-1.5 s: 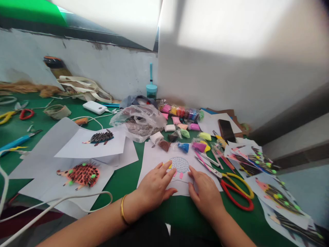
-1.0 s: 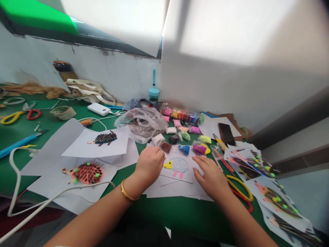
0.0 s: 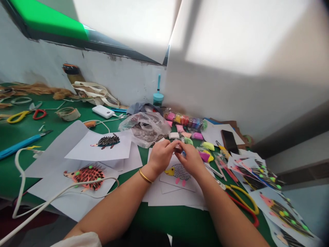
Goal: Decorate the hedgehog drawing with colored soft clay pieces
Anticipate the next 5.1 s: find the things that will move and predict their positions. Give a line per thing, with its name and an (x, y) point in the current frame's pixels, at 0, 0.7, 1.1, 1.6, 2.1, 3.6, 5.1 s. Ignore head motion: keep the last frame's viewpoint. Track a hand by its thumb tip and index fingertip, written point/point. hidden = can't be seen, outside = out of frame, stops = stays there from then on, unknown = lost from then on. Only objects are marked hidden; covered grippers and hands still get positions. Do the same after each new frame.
brown clay packet: (177, 150) (183, 155) (182, 156) (183, 161) (183, 161) (166, 146) (168, 147)
blue clay packet: (188, 152) (188, 152) (188, 152) (188, 152) (188, 152) (188, 153) (186, 163)
left hand: (174, 149)/(178, 142) (181, 155)/(183, 151) (179, 153)/(180, 150) (181, 155)/(179, 149) (179, 155)/(178, 157) (163, 143)/(165, 142) (181, 160)/(180, 164)
right hand: (176, 153)/(176, 142) (181, 158)/(180, 152) (179, 157)/(179, 152) (187, 154)/(184, 158) (186, 155)/(185, 160) (188, 155)/(187, 150) (187, 159)/(186, 160)

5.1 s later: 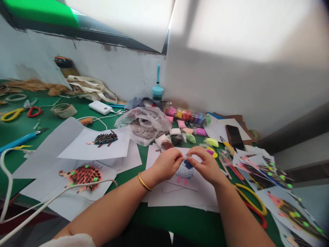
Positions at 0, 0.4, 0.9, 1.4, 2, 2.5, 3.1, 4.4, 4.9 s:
blue clay packet: (188, 163) (190, 158) (191, 143) stops
black clay packet: (177, 139) (177, 139) (177, 139) (175, 139) (181, 154) (187, 156) (188, 156) (184, 151) (185, 151)
left hand: (182, 158)/(182, 162) (171, 152)/(173, 154) (164, 161)/(169, 157) (167, 162)/(169, 156) (177, 154)/(179, 151) (179, 154)/(179, 155) (182, 156)/(177, 158) (185, 159)/(178, 163) (182, 156)/(177, 163)
right hand: (189, 157)/(188, 158) (191, 148)/(188, 148) (203, 148)/(202, 148) (176, 138)/(180, 133) (183, 159)/(183, 146) (183, 161)/(181, 152) (187, 160)/(183, 154) (181, 162)/(183, 164) (190, 158)/(191, 166)

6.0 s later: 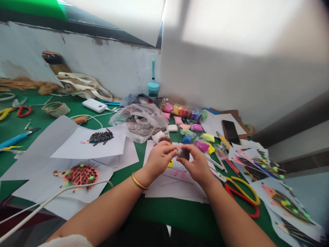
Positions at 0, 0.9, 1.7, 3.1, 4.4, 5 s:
black clay packet: (183, 153) (188, 147) (184, 153) (180, 144) stops
tiny black clay piece: hidden hidden hidden (173, 147) (174, 148) (181, 153)
left hand: (178, 152)/(180, 149) (174, 146)/(174, 149) (181, 156)/(183, 157) (175, 147)/(171, 149) (175, 146)/(173, 153) (183, 155)/(183, 157)
right hand: (177, 157)/(181, 148) (185, 151)/(186, 140) (184, 151)/(185, 151) (185, 147)/(185, 141) (181, 157)/(178, 149) (183, 155)/(181, 151)

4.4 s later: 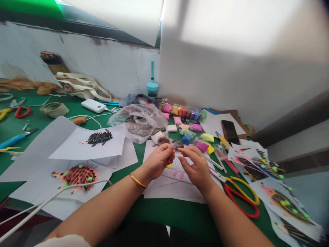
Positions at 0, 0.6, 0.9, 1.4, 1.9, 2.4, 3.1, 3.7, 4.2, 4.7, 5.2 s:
tiny black clay piece: (173, 148) (181, 153) (180, 148) (176, 157) (182, 156) (178, 156) hidden hidden hidden hidden hidden
left hand: (174, 146)/(172, 154) (182, 155)/(183, 158) (177, 149)/(173, 153) (172, 146)/(171, 150) (177, 149)/(176, 155) (178, 151)/(179, 157) (179, 152)/(175, 160) (181, 157)/(176, 161) (181, 158)/(177, 162) (181, 155)/(176, 161) (177, 151)/(177, 153)
right hand: (181, 157)/(177, 149) (182, 156)/(180, 152) (186, 154)/(180, 149) (178, 158)/(177, 158) (185, 155)/(184, 159) (180, 158)/(178, 154) (221, 147)/(207, 161) (217, 148)/(206, 162) (215, 147)/(203, 161) (215, 149)/(204, 162) (213, 146)/(208, 159)

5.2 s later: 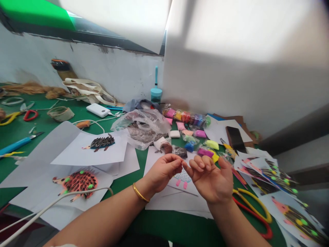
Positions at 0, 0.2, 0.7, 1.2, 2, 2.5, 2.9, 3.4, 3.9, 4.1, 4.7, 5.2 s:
left hand: (182, 160)/(181, 162) (183, 162)/(184, 162) (180, 165)/(186, 161) (180, 166)/(187, 163) (182, 167)/(188, 164) (182, 167)/(187, 164) (180, 164)/(185, 161) (181, 163)/(183, 162) (177, 156)/(177, 151) (181, 159)/(177, 151) (173, 171)/(170, 158) (165, 187)/(172, 180)
right hand: (220, 156)/(214, 170) (221, 155)/(216, 169) (222, 155)/(217, 168) (222, 154)/(217, 168) (215, 155)/(211, 168) (215, 154)/(211, 167) (216, 155)/(213, 168) (217, 154)/(212, 167) (189, 162)/(188, 163) (186, 164)/(187, 159) (194, 172)/(189, 165) (194, 195)/(189, 187)

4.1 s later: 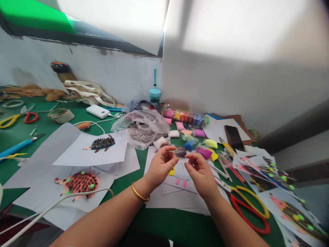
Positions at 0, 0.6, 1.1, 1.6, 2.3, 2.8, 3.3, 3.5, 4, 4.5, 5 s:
tiny black clay piece: (185, 161) hidden hidden hidden hidden hidden (170, 189) (170, 189) hidden hidden hidden
left hand: (180, 158)/(176, 150) (172, 170)/(170, 157) (165, 186)/(171, 178) (160, 196)/(169, 191) (161, 204)/(168, 197) (162, 204)/(168, 198) (162, 203)/(168, 199) (163, 204)/(170, 200) (163, 203)/(169, 191) (163, 203)/(168, 193) (163, 203)/(168, 194)
right hand: (185, 162)/(186, 158) (193, 170)/(189, 164) (194, 192)/(188, 185) (188, 197)/(181, 189) (174, 201)/(169, 190) (177, 201)/(171, 188) (196, 196)/(192, 189) (197, 194)/(192, 186) (174, 200)/(171, 187) (173, 200)/(170, 189) (174, 200)/(170, 190)

